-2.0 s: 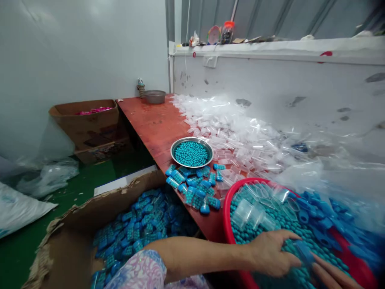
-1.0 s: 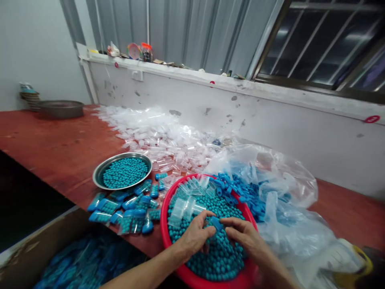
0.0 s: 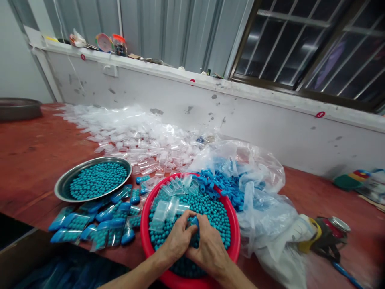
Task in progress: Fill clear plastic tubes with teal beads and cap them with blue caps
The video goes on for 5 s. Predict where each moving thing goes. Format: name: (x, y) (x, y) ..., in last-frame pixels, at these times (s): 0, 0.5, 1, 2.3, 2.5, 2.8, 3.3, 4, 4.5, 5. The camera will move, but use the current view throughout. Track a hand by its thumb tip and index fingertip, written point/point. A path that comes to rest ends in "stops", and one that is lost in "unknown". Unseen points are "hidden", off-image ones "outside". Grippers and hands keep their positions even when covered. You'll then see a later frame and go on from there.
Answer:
clear plastic tube: (182, 208) (183, 210) (189, 211) hidden hidden hidden (191, 222) (192, 221) stops
left hand: (197, 227)/(200, 219) (133, 203)/(133, 190) (180, 214)/(180, 200) (199, 225)/(199, 222) (207, 215)/(206, 219) (205, 215)/(205, 215) (198, 213)/(196, 217) (199, 220)/(198, 218) (201, 221)/(202, 214) (200, 219)/(199, 207)
right hand: (188, 245)/(191, 220) (188, 219)/(183, 200) (195, 213)/(189, 207) (210, 209)/(203, 203) (212, 215)/(203, 208) (209, 213)/(204, 203) (201, 204)/(197, 207) (203, 212)/(196, 206) (206, 218)/(201, 210) (206, 219)/(199, 215)

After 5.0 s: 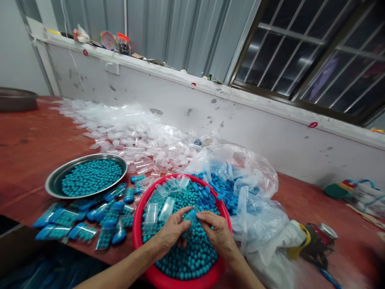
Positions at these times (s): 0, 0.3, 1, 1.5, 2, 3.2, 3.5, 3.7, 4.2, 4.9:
blue cap: (192, 215) (194, 216) (193, 216) (195, 218) (194, 220) (190, 216) (193, 218) (190, 216) (186, 219) hidden
left hand: (194, 221)/(193, 208) (194, 223)/(194, 209) (194, 222)/(195, 210) (196, 230)/(201, 218) (196, 228)/(197, 213) (193, 220)/(194, 213) (194, 223)/(196, 210) (195, 224)/(197, 211) (191, 221)/(195, 219) (182, 218)/(182, 212)
right hand: (199, 220)/(193, 216) (199, 220)/(194, 210) (199, 222)/(192, 218) (199, 223)/(193, 214) (199, 224)/(193, 217) (197, 224)/(192, 214) (200, 220)/(196, 204) (186, 245)/(192, 209) (178, 246)/(186, 211) (195, 214)/(193, 215)

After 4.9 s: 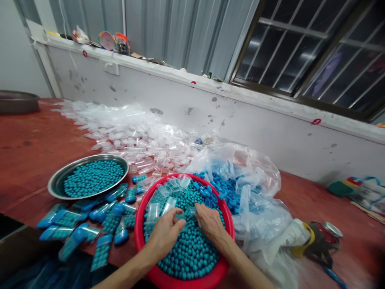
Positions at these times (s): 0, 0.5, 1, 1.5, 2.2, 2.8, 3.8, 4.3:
clear plastic tube: (190, 212) (191, 214) (192, 216) (193, 218) (194, 221) (191, 220) stops
blue cap: hidden hidden hidden hidden hidden (203, 202) (196, 211) (195, 214)
left hand: (184, 218)/(184, 212) (191, 229)/(192, 227) (204, 213)/(204, 216) (201, 216)/(197, 218) (204, 216)/(201, 216) (199, 212)/(196, 215) (192, 215)/(192, 215) (192, 216)/(192, 213)
right hand: (197, 214)/(195, 215) (212, 222)/(207, 225) (206, 216)/(200, 216) (200, 202)/(195, 201) (207, 207)/(202, 196) (205, 209)/(199, 198) (203, 216)/(197, 213) (202, 217)/(197, 215)

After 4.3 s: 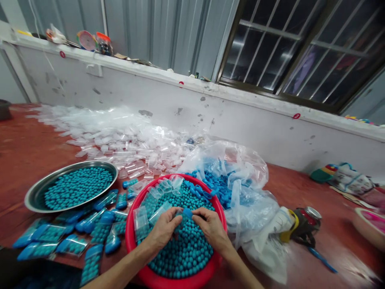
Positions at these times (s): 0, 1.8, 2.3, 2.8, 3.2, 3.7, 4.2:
clear plastic tube: (181, 221) hidden hidden (127, 201) hidden hidden hidden
blue cap: (187, 214) hidden hidden (135, 199) hidden hidden hidden
clear plastic tube: (159, 214) (159, 214) (159, 214) (159, 214) (158, 216) (172, 210) (172, 214)

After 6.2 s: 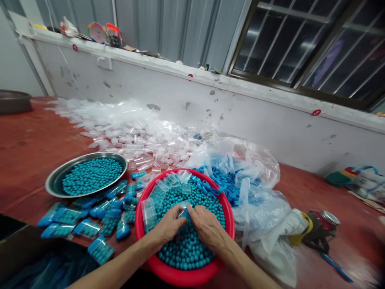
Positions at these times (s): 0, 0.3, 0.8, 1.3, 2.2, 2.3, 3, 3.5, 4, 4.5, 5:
clear plastic tube: (183, 214) (183, 213) (186, 219) (185, 220) (190, 219) (190, 218) (186, 218) hidden hidden hidden hidden
blue cap: (188, 214) (197, 215) (191, 213) (189, 216) (190, 211) (191, 211) (187, 213) hidden hidden hidden hidden
clear plastic tube: hidden hidden hidden hidden hidden hidden hidden (179, 209) (185, 214) (193, 209) (192, 209)
left hand: (188, 220)/(188, 214) (189, 216)/(188, 212) (194, 217)/(193, 207) (194, 219)/(192, 212) (196, 216)/(198, 204) (195, 216)/(197, 204) (193, 216)/(196, 213) (128, 196)/(127, 183) (182, 214)/(183, 219) (190, 203)/(190, 195) (189, 221)/(190, 221)
right hand: (196, 218)/(188, 208) (202, 216)/(194, 215) (196, 212)/(190, 214) (196, 224)/(190, 228) (185, 240)/(192, 202) (185, 239)/(192, 203) (180, 241)/(187, 205) (192, 210)/(184, 202) (192, 220)/(190, 224) (195, 214)/(190, 216) (202, 204)/(199, 204)

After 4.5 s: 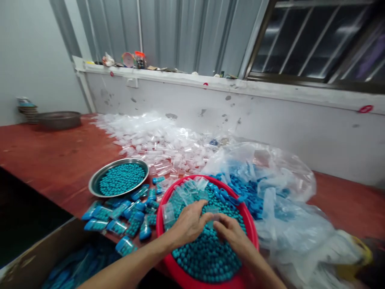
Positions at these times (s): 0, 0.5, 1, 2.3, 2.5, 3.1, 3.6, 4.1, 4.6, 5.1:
clear plastic tube: (212, 218) (211, 218) (210, 219) (205, 223) (205, 226) (205, 229) (207, 226) (205, 225) (177, 208) hidden
blue cap: hidden hidden hidden (215, 213) (212, 217) (208, 223) (210, 218) (206, 219) (183, 202) hidden
left hand: (208, 212)/(208, 203) (208, 230)/(209, 230) (218, 223)/(217, 220) (212, 221)/(209, 220) (214, 223)/(211, 221) (213, 224)/(210, 218) (213, 224)/(211, 218) (216, 224)/(214, 221) (184, 206)/(185, 199) (181, 209)/(186, 202)
right hand: (214, 223)/(208, 225) (221, 214)/(217, 213) (222, 207)/(214, 204) (217, 217)/(212, 211) (215, 220)/(205, 216) (216, 228)/(208, 234) (213, 227)/(208, 210) (198, 249)/(205, 213) (205, 234)/(207, 208) (197, 220)/(191, 206)

